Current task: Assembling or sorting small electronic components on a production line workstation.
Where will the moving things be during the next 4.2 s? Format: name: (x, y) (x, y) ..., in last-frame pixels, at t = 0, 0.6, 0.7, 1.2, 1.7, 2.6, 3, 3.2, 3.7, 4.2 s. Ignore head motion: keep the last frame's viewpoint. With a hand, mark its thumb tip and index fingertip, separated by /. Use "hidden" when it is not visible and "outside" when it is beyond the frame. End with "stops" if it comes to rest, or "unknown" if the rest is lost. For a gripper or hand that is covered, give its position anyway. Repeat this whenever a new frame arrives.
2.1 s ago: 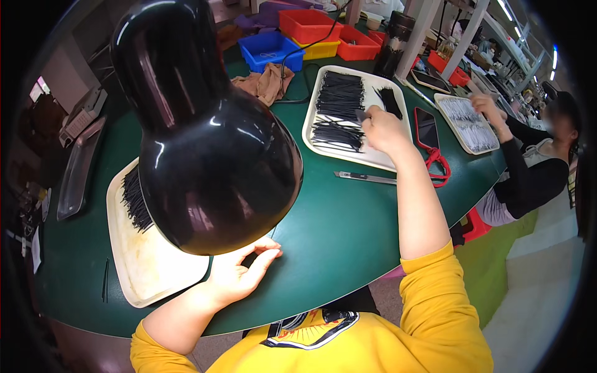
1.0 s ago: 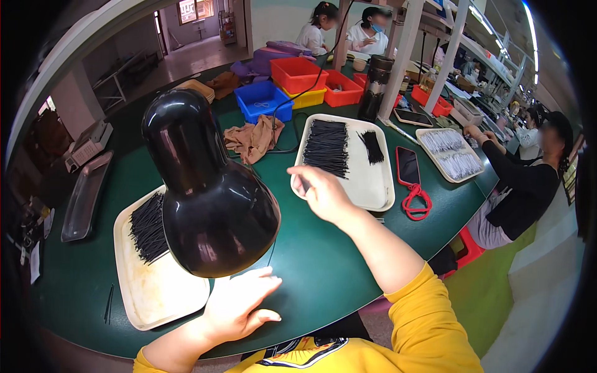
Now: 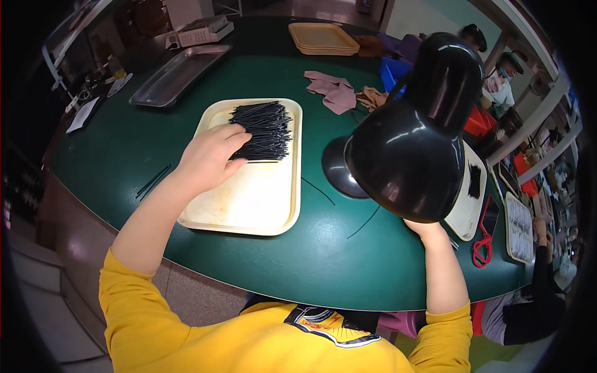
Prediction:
bundle of black wires: hidden (248, 127) (258, 125) (257, 121) (270, 131) (326, 218) (337, 221) (318, 223) (303, 216) (330, 238)
left hand: (240, 164)/(247, 136) (240, 139)/(250, 107) (245, 141)/(255, 112) (249, 127)/(254, 104) (302, 128)/(299, 122) (348, 231)/(350, 217) (352, 241)/(355, 221) (332, 237)/(340, 218) (338, 220)/(345, 211) (319, 192)/(345, 189)
right hand: (391, 201)/(399, 178) (388, 201)/(381, 187) (392, 201)/(384, 185) (391, 203)/(383, 188) (405, 193)/(400, 187) (345, 241)/(339, 209) (342, 245)/(336, 224) (328, 245)/(328, 213) (332, 259)/(321, 201) (332, 249)/(332, 257)

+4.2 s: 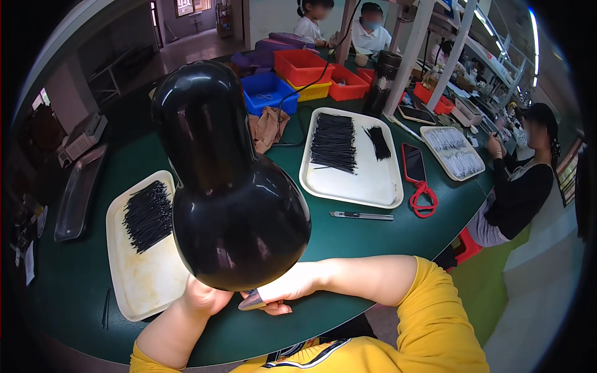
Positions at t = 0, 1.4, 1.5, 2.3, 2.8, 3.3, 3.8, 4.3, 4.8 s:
bundle of black wires: (246, 293) (247, 296) (246, 296) (248, 292) (248, 292) (247, 297) (247, 291) (247, 286) (229, 279)
left hand: (211, 261)/(238, 240) (236, 267)/(236, 244) (234, 262)/(235, 242) (235, 261)/(244, 243) (239, 262)/(249, 249) (236, 266)/(243, 248) (237, 265)/(239, 246) (240, 270)/(253, 246) (256, 279)/(257, 264)
right hand: (252, 302)/(261, 305) (238, 309)/(254, 320) (243, 312)/(250, 311) (247, 303)/(250, 307) (243, 305)/(247, 306) (245, 299)/(251, 304) (238, 306)/(247, 306) (241, 302)/(252, 302) (295, 217)/(279, 209)

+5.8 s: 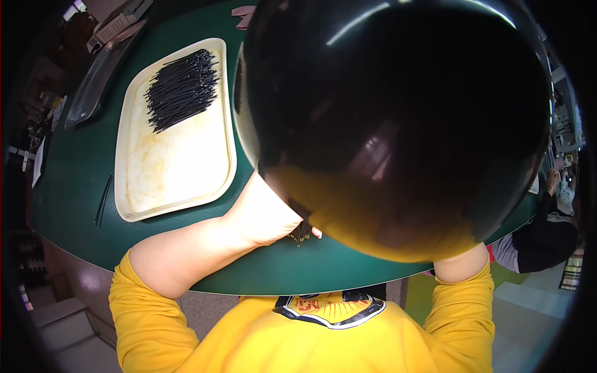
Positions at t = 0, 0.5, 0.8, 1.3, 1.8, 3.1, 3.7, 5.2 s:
bundle of black wires: (300, 229) (296, 226) (294, 227) (296, 229) (293, 229) (292, 233) (291, 232) (282, 204)
left hand: (334, 206)/(336, 200) (316, 205)/(323, 185) (319, 204)/(324, 186) (320, 211)/(330, 193) (313, 207)/(326, 183) (305, 196)/(318, 164) (311, 187)/(335, 167) (314, 202)/(324, 181)

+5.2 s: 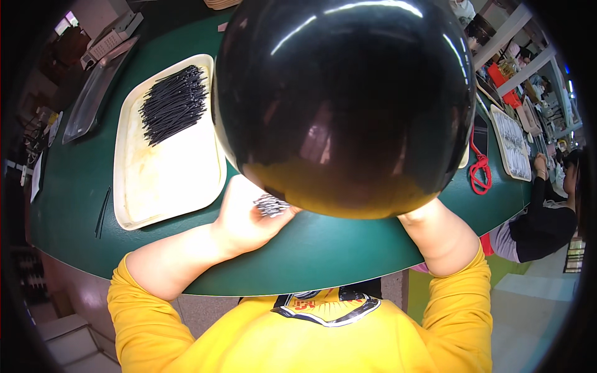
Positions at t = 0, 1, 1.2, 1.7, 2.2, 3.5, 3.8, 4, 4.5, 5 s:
bundle of black wires: (271, 205) (286, 211) (281, 211) (280, 226) (280, 233) (277, 233) (279, 236) (279, 236) (274, 232) (278, 239)
left hand: (301, 203)/(308, 182) (310, 191)/(319, 185) (308, 194)/(317, 190) (306, 203)/(316, 200) (306, 212)/(321, 194) (295, 203)/(305, 182) (299, 207)/(312, 189) (306, 212)/(318, 195) (303, 204)/(314, 193) (298, 194)/(317, 181)
right hand: (378, 162)/(356, 116) (338, 183)/(337, 130) (342, 186)/(342, 130) (352, 182)/(344, 122) (341, 194)/(327, 132) (335, 174)/(340, 107) (323, 192)/(315, 139) (332, 192)/(323, 137) (338, 178)/(328, 132) (339, 193)/(331, 129)

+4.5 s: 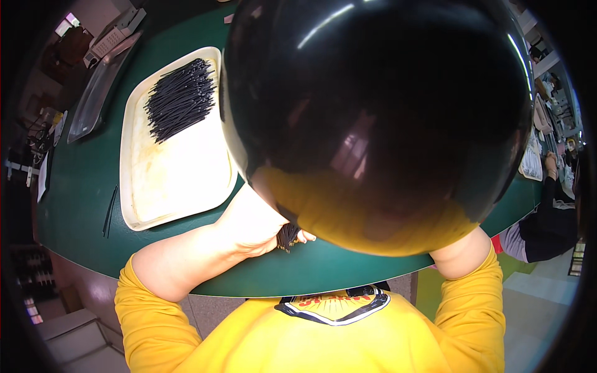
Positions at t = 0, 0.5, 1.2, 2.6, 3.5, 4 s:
bundle of black wires: (288, 235) (293, 242) (291, 248) (286, 236) (291, 235) (294, 238)
left hand: (319, 205)/(330, 193) (314, 195)/(333, 181) (325, 200)/(345, 184) (322, 205)/(342, 182) (324, 218)/(330, 198) (335, 202)/(342, 193)
right hand: (355, 177)/(344, 128) (357, 194)/(349, 126) (345, 196)/(329, 131) (355, 175)/(351, 120) (351, 166)/(346, 121) (352, 167)/(346, 128)

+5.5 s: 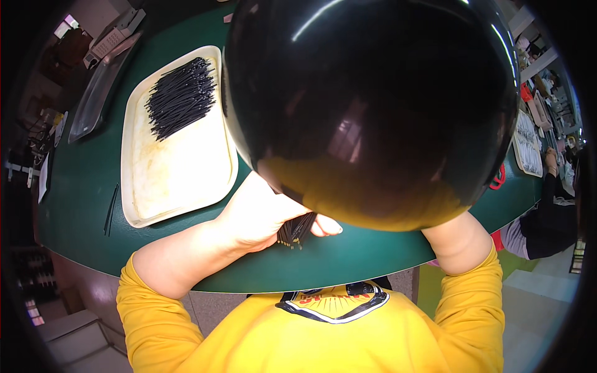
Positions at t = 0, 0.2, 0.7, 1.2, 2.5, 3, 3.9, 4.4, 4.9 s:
left hand: (317, 199)/(330, 197) (315, 203)/(330, 196) (312, 198)/(327, 192) (307, 193)/(322, 192) (309, 193)/(326, 192) (332, 202)/(343, 208) (315, 194)/(329, 192) (314, 189)/(327, 191) (312, 189)/(326, 192)
right hand: (342, 152)/(334, 103) (341, 151)/(335, 103) (345, 153)/(341, 109) (365, 175)/(351, 135) (348, 186)/(339, 163) (353, 183)/(334, 159) (340, 180)/(332, 164) (361, 158)/(349, 138) (364, 161)/(354, 138)

